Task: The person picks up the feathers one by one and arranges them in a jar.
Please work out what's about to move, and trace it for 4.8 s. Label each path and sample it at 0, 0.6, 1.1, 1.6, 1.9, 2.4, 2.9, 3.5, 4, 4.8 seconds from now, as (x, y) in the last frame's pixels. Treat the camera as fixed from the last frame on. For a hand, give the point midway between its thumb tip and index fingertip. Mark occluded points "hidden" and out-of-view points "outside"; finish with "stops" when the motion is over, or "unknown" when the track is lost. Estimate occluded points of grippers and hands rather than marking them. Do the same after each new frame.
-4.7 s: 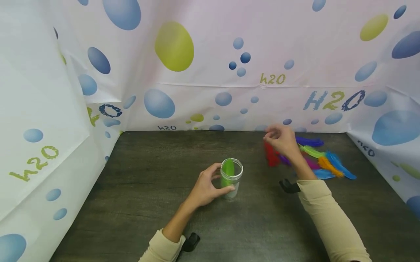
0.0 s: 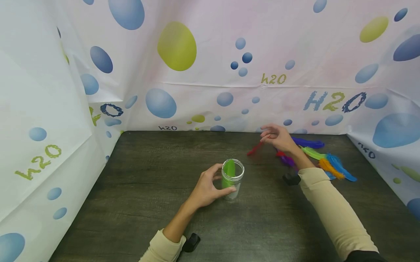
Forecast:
red feather: (256, 148) (253, 145) (253, 142) (261, 142) (262, 141) (271, 139) (274, 138) (270, 140) (267, 141) (262, 143)
right hand: (261, 134) (262, 136) (263, 134) (267, 127) (268, 124) (271, 121) (274, 119) (272, 122) (269, 121) (264, 119)

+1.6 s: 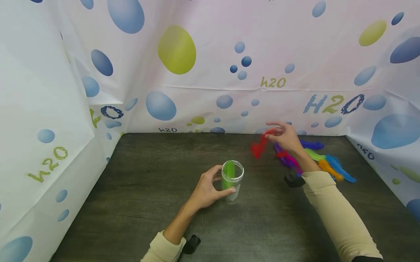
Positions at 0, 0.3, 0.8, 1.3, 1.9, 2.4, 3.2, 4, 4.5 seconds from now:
red feather: (261, 145) (262, 143) (270, 142) (273, 141) (269, 143) (266, 144) (261, 146) (253, 148) (238, 152)
right hand: (266, 129) (268, 127) (270, 124) (273, 122) (271, 125) (269, 124) (264, 122) (256, 122) (241, 127)

